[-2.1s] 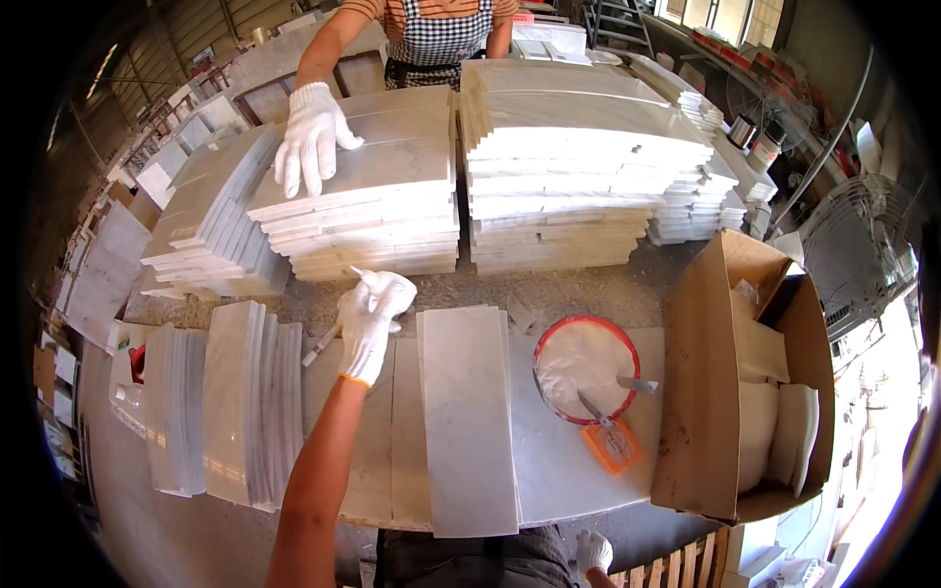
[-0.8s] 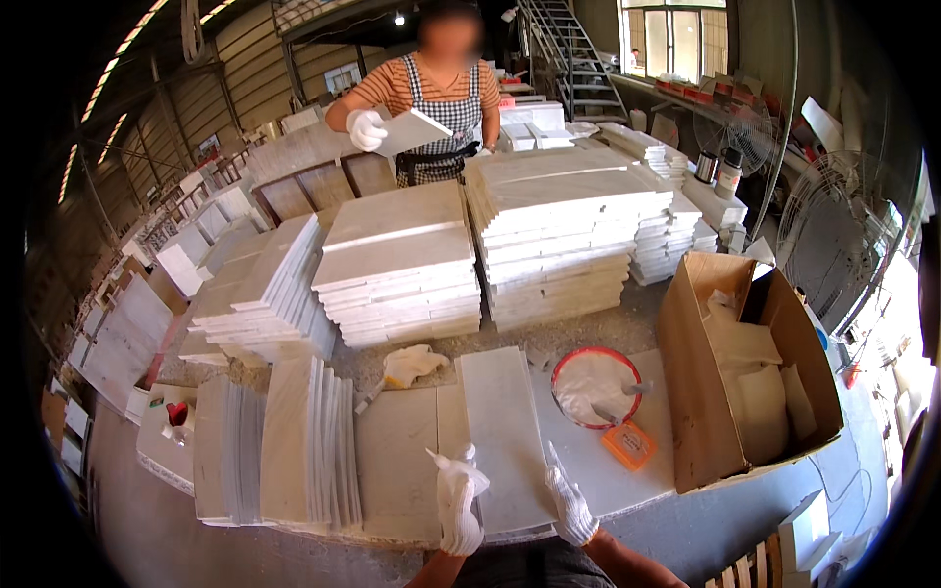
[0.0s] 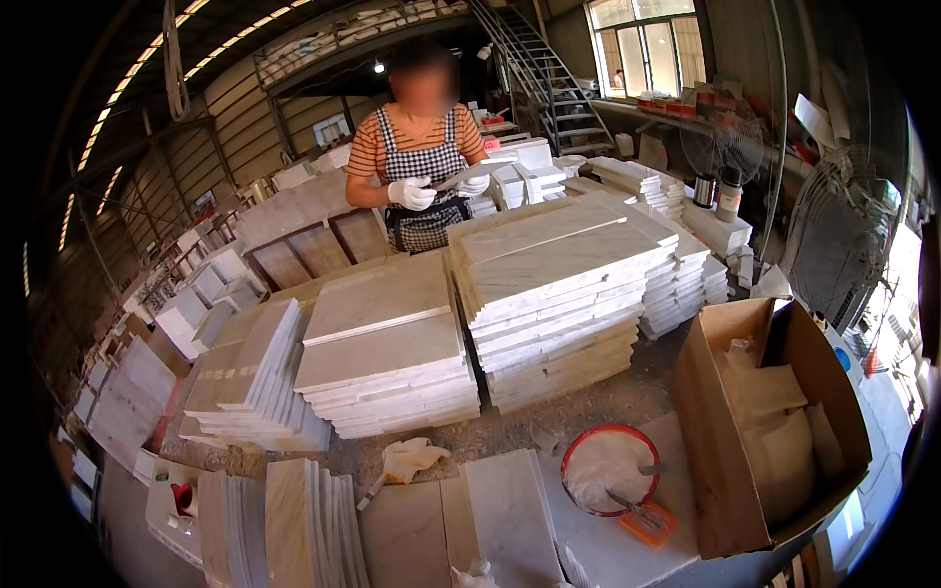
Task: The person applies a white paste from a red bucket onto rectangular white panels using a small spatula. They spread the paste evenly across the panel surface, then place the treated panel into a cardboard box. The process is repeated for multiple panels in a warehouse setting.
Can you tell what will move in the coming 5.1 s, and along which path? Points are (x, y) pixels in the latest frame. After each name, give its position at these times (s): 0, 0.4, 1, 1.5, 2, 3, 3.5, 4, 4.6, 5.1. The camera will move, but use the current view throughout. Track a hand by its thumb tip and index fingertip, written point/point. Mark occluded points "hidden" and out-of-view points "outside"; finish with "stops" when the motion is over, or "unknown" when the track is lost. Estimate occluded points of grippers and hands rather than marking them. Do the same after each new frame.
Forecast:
small white glue bottle with nozzle: (468, 579) (471, 579) (475, 578) (426, 584) outside (416, 586) (433, 564) (433, 565) (435, 566) (442, 565)
left hand: (490, 584)/(482, 564) (452, 583)/(459, 575) (489, 578)/(485, 562) (455, 583)/(450, 570) outside/(438, 576) outside/(419, 574) (450, 569)/(434, 555) (449, 570)/(433, 555) (451, 571)/(435, 556) (457, 572)/(442, 558)
right hand: (559, 581)/(555, 552) (556, 579)/(555, 547) (559, 579)/(559, 544) (545, 585)/(555, 551) outside (628, 580)/(638, 562) (627, 508)/(626, 489) (647, 499)/(645, 489) (633, 500)/(631, 491) (636, 500)/(633, 491)

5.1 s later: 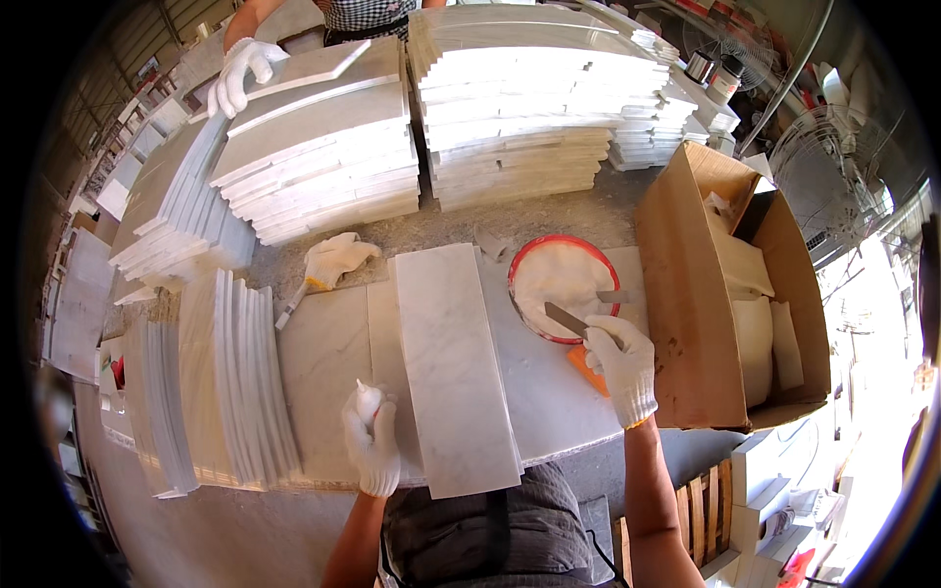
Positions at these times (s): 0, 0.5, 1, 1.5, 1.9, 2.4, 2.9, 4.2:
dark metal spatula blade: (572, 322) (480, 318) (463, 325) (519, 396) (480, 356) (444, 335) (445, 318) (446, 335)
right hand: (593, 334)/(588, 323) (512, 321)/(502, 315) (502, 325)/(499, 304) (518, 407)/(499, 392) (499, 385)/(485, 351) (460, 359)/(449, 327) (467, 346)/(455, 315) (465, 366)/(454, 334)

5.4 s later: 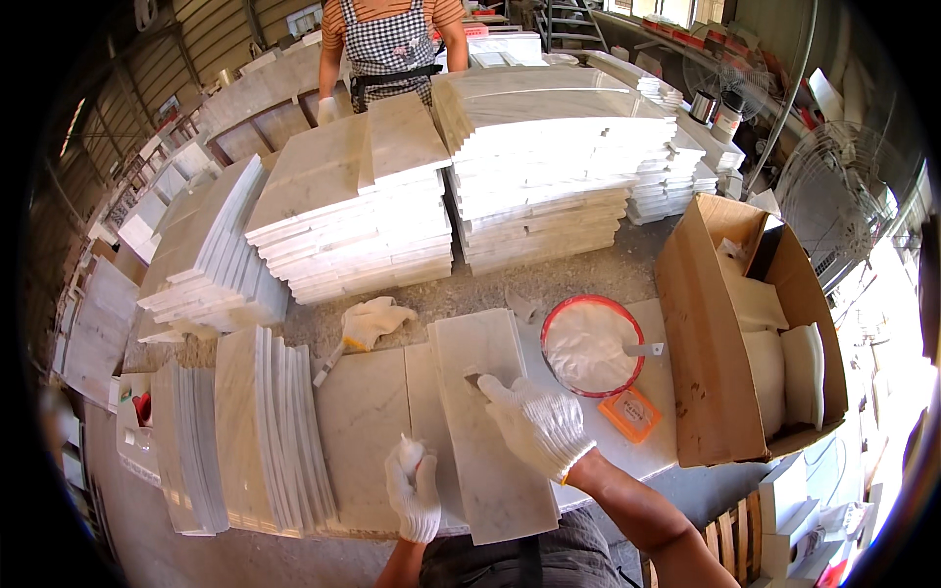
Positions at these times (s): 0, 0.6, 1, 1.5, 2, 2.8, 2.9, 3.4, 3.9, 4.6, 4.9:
small white glue bottle with nozzle: (410, 454) (407, 453) (408, 454) (407, 451) (409, 451) (407, 450) (406, 450) (397, 449) (357, 439) (368, 438) (368, 438)
dark metal spatula blade: (482, 385) (485, 403) (484, 389) (484, 393) (482, 388) (504, 396) (519, 402) (529, 406) (533, 420) (516, 431) (486, 453)
left hand: (427, 460)/(410, 443) (425, 461)/(409, 443) (425, 460)/(409, 443) (425, 459)/(408, 440) (426, 458)/(407, 440) (426, 457)/(407, 439) (424, 457)/(407, 440) (410, 455)/(394, 443) (380, 437)/(358, 426) (468, 492)/(439, 462) (480, 457)/(495, 449)
right hand: (499, 410)/(489, 382) (505, 426)/(491, 398) (504, 413)/(490, 383) (508, 419)/(491, 392) (503, 412)/(487, 386) (525, 418)/(508, 400) (536, 415)/(515, 402) (555, 414)/(517, 403) (560, 428)/(518, 418) (538, 455)/(521, 410) (538, 484)/(529, 429)

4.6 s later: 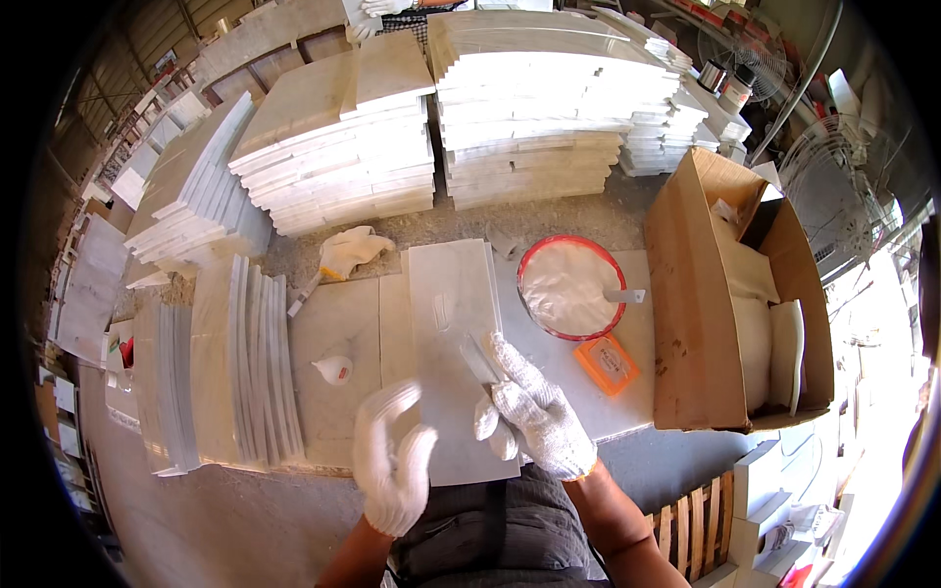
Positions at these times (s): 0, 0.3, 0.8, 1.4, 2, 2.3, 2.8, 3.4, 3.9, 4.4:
dark metal spatula blade: (482, 365) (448, 385) (476, 376) (479, 364) (470, 365) (469, 364) (459, 357) (462, 358) (460, 367) (456, 370)
silver metal spatula blade: (625, 295) (625, 295) (620, 299) (490, 357) (483, 347) (473, 339) (499, 325) (461, 347) (499, 325) (604, 294)
left hand: (430, 429)/(401, 394) (443, 389)/(460, 383) (487, 366)/(491, 366) (486, 372)/(490, 376) (481, 368)/(484, 375) (479, 371)/(482, 371) (469, 362)/(475, 355) (472, 367)/(475, 359) (463, 370)/(472, 362) (461, 370)/(465, 352)
right hand: (503, 392)/(490, 344) (501, 425)/(496, 363) (629, 294)/(633, 297) (514, 379)/(514, 351) (514, 378)/(507, 345) (510, 371)/(502, 342) (517, 361)/(514, 333) (501, 376)/(492, 348) (527, 356)/(522, 336) (622, 313)/(617, 293)

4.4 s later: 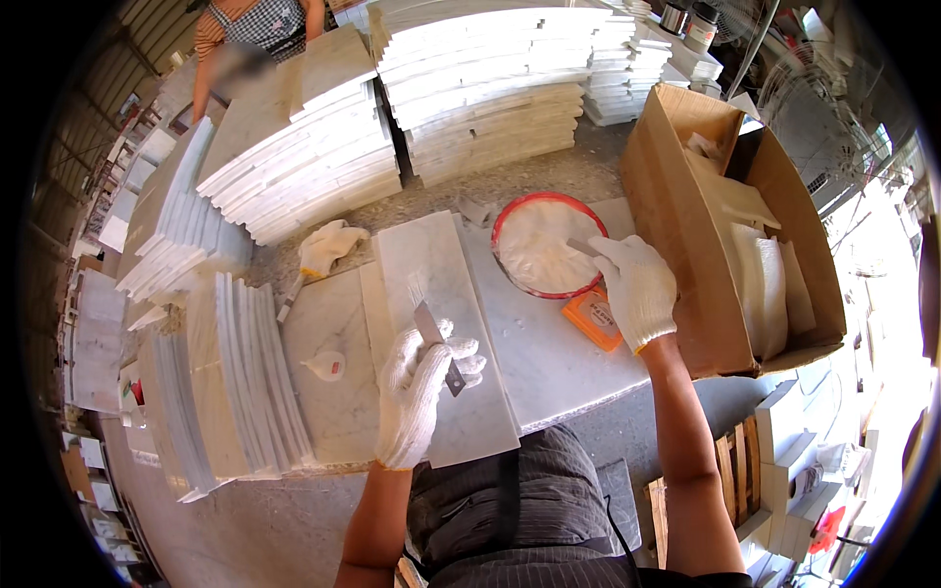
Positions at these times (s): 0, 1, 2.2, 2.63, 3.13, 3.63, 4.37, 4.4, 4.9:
small white glue bottle with nozzle: (326, 365) (326, 365) (332, 380) (332, 379) (332, 379) (331, 376) (326, 380) stops
dark metal spatula blade: (438, 347) (508, 328) (429, 284) (430, 280) (436, 283) (428, 285) (437, 318) (436, 310) (453, 323)
silver metal spatula blade: (585, 248) (594, 267) stops
left hand: (442, 347)/(446, 327) (392, 424)/(368, 396) (346, 379)/(310, 368) (346, 378)/(311, 367) (346, 378)/(312, 367) (345, 374)/(310, 366) (339, 369)/(309, 364) (340, 369)/(310, 364) (339, 369)/(320, 363)
right hand: (606, 266)/(598, 246) (511, 371)/(500, 322) (452, 309)/(440, 281) (452, 310)/(437, 282) (463, 313)/(446, 285) (454, 314)/(441, 285) (465, 342)/(447, 311) (463, 336)/(446, 303) (476, 355)/(461, 319)

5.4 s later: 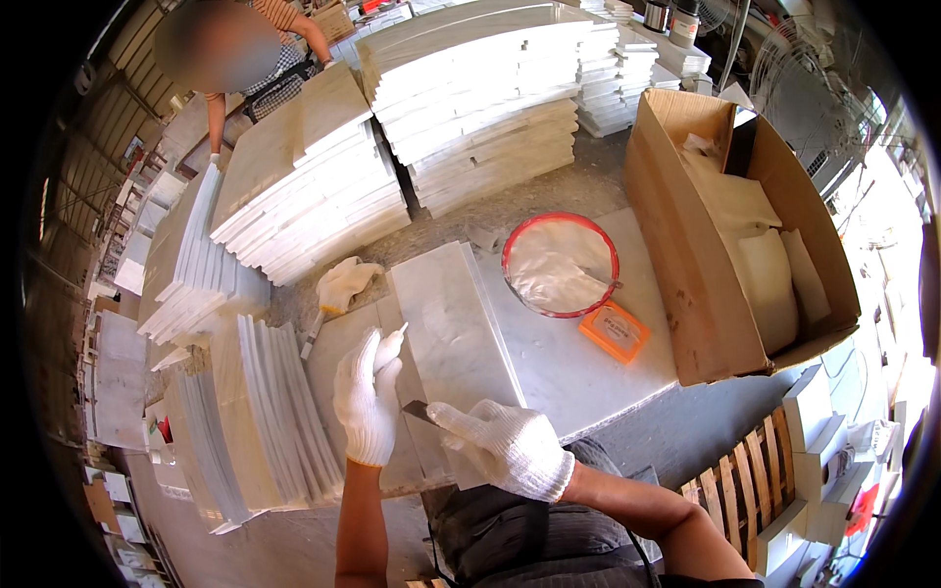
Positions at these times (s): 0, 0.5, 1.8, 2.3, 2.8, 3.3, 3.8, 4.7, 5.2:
small white glue bottle with nozzle: (387, 350) (393, 335) (403, 327) (403, 327) (403, 328) (398, 331) (398, 333) (376, 347) (348, 332)
left hand: (394, 366)/(376, 338) (384, 346)/(380, 321) (394, 335)/(391, 316) (394, 337)/(390, 317) (394, 337)/(392, 317) (389, 343)/(385, 323) (386, 345)/(385, 324) (387, 357)/(364, 338) (359, 335)/(342, 329)

